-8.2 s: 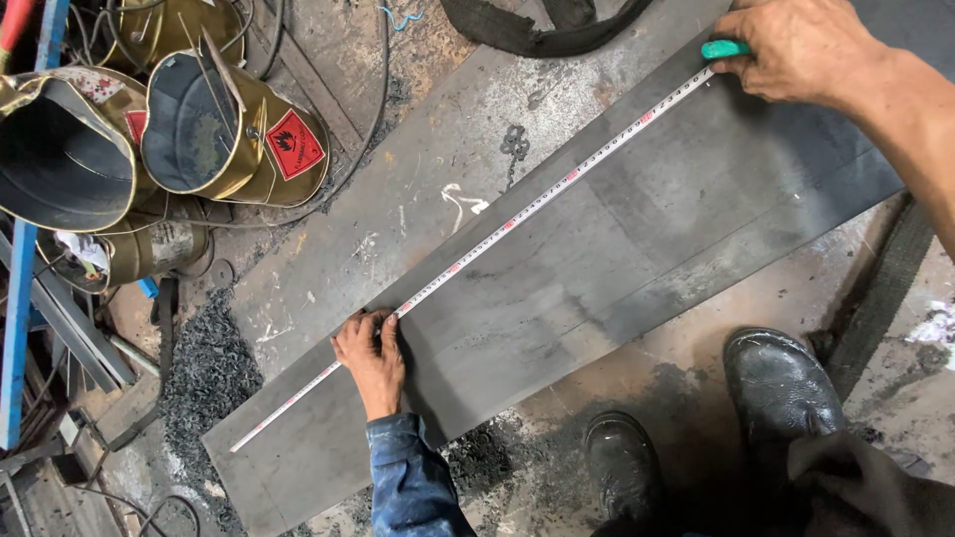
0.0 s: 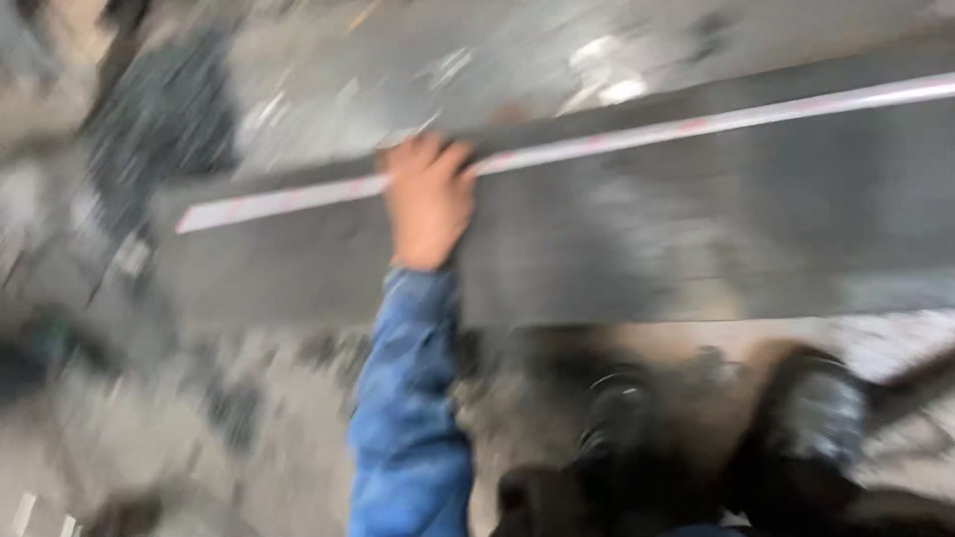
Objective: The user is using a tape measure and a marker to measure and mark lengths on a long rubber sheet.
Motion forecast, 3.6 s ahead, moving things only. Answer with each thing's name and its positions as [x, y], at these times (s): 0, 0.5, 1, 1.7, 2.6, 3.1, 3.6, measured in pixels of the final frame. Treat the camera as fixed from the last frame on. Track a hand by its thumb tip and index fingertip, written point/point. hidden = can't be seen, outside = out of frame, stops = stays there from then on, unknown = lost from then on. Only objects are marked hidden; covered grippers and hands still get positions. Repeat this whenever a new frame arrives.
white measuring tape: [575, 148] [522, 174] stops
left hand: [474, 172]/[467, 153] [505, 176]/[500, 157] [514, 174]/[510, 153] stops

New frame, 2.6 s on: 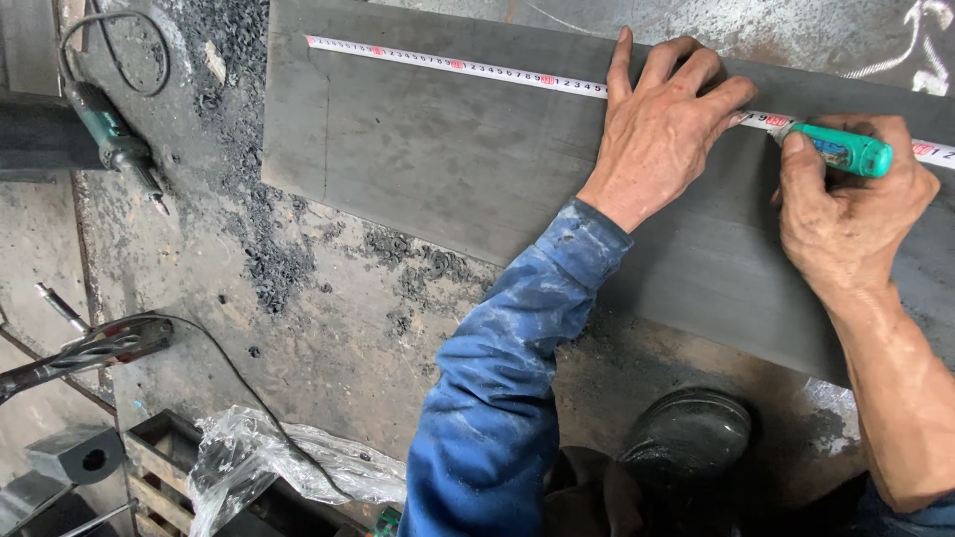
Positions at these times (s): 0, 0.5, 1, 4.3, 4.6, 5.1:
white measuring tape: [754, 119] [752, 119] [753, 119] [536, 93] [456, 77] [443, 77]
green marker pen: [836, 148] [837, 147] [841, 148] [553, 45] [478, 56] [480, 66]
left hand: [735, 119]/[747, 91] [734, 117]/[747, 88] [734, 119]/[747, 88] [565, 143]/[512, 81] [562, 153]/[521, 98] [546, 157]/[509, 104]
right hand: [797, 144]/[816, 146] [796, 142]/[815, 146] [801, 143]/[819, 146] [528, 67]/[541, 48] [454, 67]/[472, 49] [455, 76]/[473, 59]

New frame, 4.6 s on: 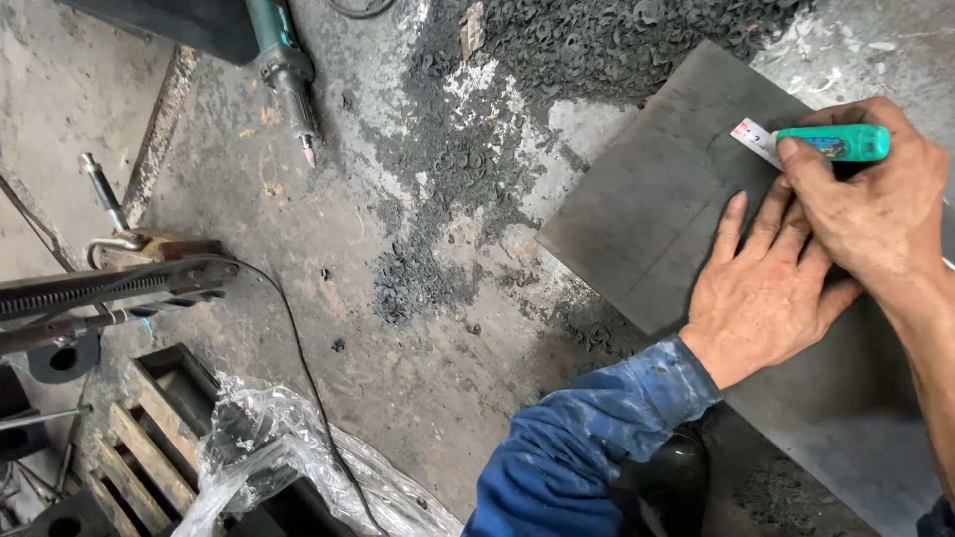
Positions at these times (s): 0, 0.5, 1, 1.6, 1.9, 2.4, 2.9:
white measuring tape: [757, 140] [752, 138] [756, 133] [768, 139] [765, 139] [763, 148] outside
green marker pen: [828, 143] [816, 151] [812, 155] [833, 162] [839, 158] [845, 142] outside
left hand: [861, 286]/[839, 204] [852, 289]/[837, 212] [850, 289]/[839, 226] [856, 298]/[844, 224] [853, 294]/[836, 217] [856, 289]/[835, 212] [821, 256]/[802, 174]
right hand: [791, 142]/[817, 129] [778, 149]/[801, 135] [773, 154]/[795, 148] [794, 159]/[818, 145] [800, 152]/[822, 142] [813, 143]/[831, 136] outside

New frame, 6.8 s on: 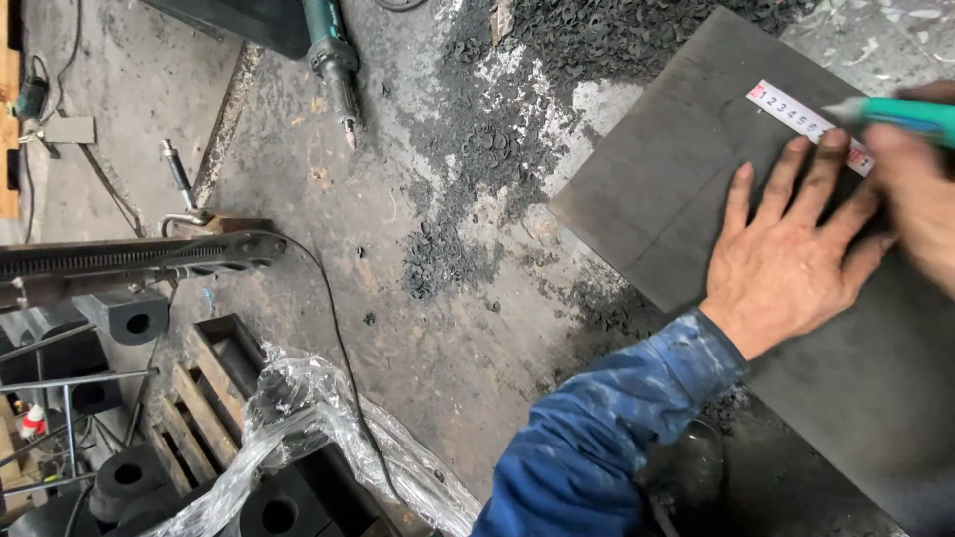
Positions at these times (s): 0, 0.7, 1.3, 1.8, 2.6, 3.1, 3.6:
white measuring tape: [806, 122] [774, 95] [774, 94] [790, 88] [783, 92] [778, 97] [775, 96]
green marker pen: [895, 116] [836, 121] [825, 128] [836, 127] [831, 129] [819, 133] [814, 129]
left hand: [883, 242]/[884, 169] [874, 260]/[857, 196] [866, 256]/[855, 187] [863, 258]/[859, 189] [866, 261]/[853, 187] stops
right hand: [878, 138]/[886, 120] [814, 137]/[834, 124] [815, 152]/[821, 137] [814, 137]/[825, 133] [806, 139]/[822, 134] [784, 135]/[804, 120] [782, 133]/[803, 119]

